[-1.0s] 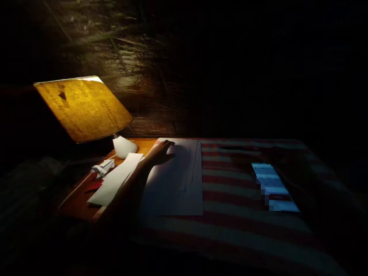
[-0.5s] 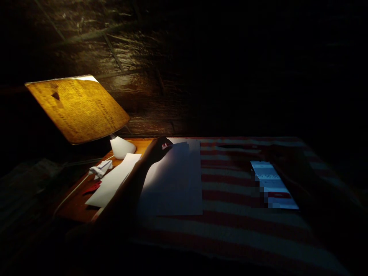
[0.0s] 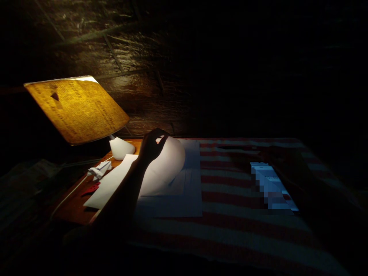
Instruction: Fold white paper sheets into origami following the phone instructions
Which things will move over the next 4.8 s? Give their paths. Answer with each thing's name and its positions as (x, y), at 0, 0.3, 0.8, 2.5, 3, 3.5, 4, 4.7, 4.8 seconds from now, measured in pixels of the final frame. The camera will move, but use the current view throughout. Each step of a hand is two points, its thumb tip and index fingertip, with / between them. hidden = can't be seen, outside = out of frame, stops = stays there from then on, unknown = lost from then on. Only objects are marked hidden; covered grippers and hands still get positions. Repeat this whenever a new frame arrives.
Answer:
white paper sheet: (165, 165) (209, 162) (228, 159) (222, 157) (227, 167) (224, 168) (227, 171) stops
smartphone with lit screen: (273, 186) (273, 186) (273, 186) (288, 173) stops
left hand: (168, 136)/(170, 137) (194, 130)/(196, 130) (208, 145)/(206, 145) (210, 156)/(205, 148) (210, 155)/(204, 159) (212, 159)/(211, 155) (215, 161)/(212, 156) (210, 159)/(209, 158) (206, 154)/(210, 151)
right hand: (261, 152)/(260, 156) (255, 155)/(244, 146) (245, 152)/(250, 159) (258, 147)/(265, 141) (241, 158)/(243, 161) (236, 163)/(236, 166) (236, 164)/(235, 168) (243, 162)/(240, 162) (244, 161)/(240, 159)

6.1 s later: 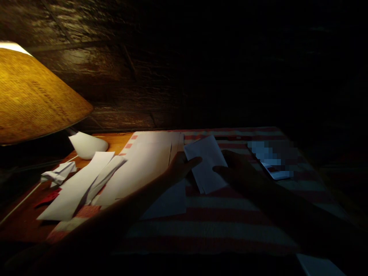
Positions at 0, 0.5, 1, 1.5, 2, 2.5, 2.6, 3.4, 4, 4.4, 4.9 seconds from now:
white paper sheet: (207, 164) (210, 166) (210, 166) (209, 165) (212, 164) (212, 165) (212, 165) (214, 177) (214, 185) stops
left hand: (204, 158)/(200, 161) (203, 157)/(199, 163) (204, 158)/(199, 162) (202, 155)/(200, 159) (203, 158)/(202, 159) (202, 157)/(201, 162) (203, 157)/(200, 163) (202, 160)/(191, 171) (205, 166)/(188, 176) stops
right hand: (212, 167)/(212, 159) (214, 162)/(211, 160) (216, 158)/(212, 161) (216, 160)/(213, 161) (218, 158)/(215, 161) (217, 159)/(215, 160) (217, 159)/(215, 160) (215, 170)/(210, 165) (214, 170)/(212, 169) stops

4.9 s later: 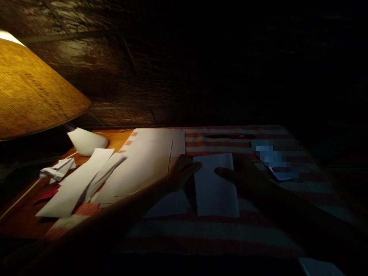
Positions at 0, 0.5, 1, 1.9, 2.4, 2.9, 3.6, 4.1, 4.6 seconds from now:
white paper sheet: (216, 185) (216, 186) (215, 186) (213, 186) (213, 190) (211, 189) (209, 181) stops
right hand: (215, 170)/(214, 169) (215, 171)/(213, 169) (215, 170)/(213, 169) (216, 168)/(211, 166) (219, 160)/(222, 174) (222, 156)/(225, 172) (224, 153)/(228, 169) (223, 153)/(225, 167) (223, 153)/(225, 167)

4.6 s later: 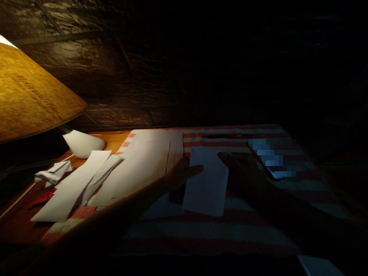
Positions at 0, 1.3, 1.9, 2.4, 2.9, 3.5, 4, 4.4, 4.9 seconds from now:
white paper sheet: (206, 181) (205, 172) (205, 168) (202, 165) (199, 159) (196, 155) (194, 155) (198, 159) (209, 164)
left hand: (206, 169)/(204, 171) (203, 161)/(204, 162) unknown
right hand: (220, 154)/(222, 167) (215, 159)/(216, 171) (214, 161)/(214, 172) (213, 162)/(220, 174) (212, 163)/(222, 175) (211, 162)/(219, 176) (213, 160)/(223, 173) (216, 158)/(223, 171) (221, 152)/(227, 161)

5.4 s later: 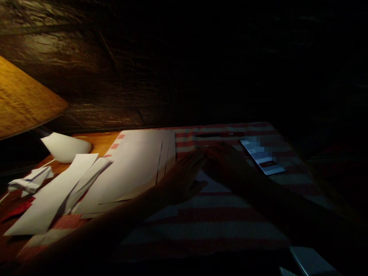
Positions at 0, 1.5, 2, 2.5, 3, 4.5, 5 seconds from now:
white paper sheet: (208, 176) (206, 177) (204, 178) (202, 176) (204, 177) (205, 152) (200, 153)
left hand: (205, 183)/(212, 161) (217, 205)/(211, 173) (210, 203)/(199, 171) (212, 204)/(200, 169) (217, 213)/(211, 170) (187, 150)/(188, 151) (187, 152)/(184, 164)
right hand: (208, 162)/(201, 153) (202, 195)/(202, 165) (205, 193)/(213, 165) (205, 189)/(215, 159) (199, 205)/(199, 165) (220, 151)/(221, 151) (215, 158)/(222, 161)

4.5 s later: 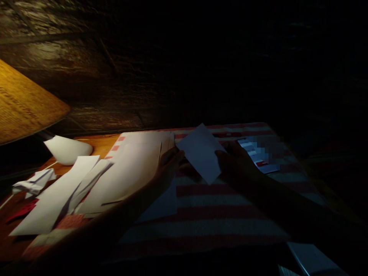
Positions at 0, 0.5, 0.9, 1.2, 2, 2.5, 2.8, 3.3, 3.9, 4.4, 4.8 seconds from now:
white paper sheet: (203, 153) (198, 154) (192, 157) (196, 162) (194, 160) (209, 158) (212, 175) (211, 178) (215, 188) (210, 192) (209, 192)
left hand: (185, 151)/(187, 151) (186, 153)/(183, 164) (190, 157)/(187, 154) (203, 172)/(194, 169) (191, 159)/(186, 151) (193, 182)/(197, 167) (189, 159)/(190, 145) (199, 181)/(205, 166) (208, 213)/(219, 181) (187, 174)/(190, 163) (194, 177)/(190, 169)
right hand: (217, 151)/(219, 151) (212, 158)/(219, 160) (203, 177)/(212, 143) (200, 178)/(201, 157) (215, 163)/(222, 137) (233, 145)/(239, 135) (221, 149)/(227, 141) (220, 151)/(225, 152) (211, 166)/(207, 165) (210, 178)/(198, 166) (208, 174)/(196, 159)

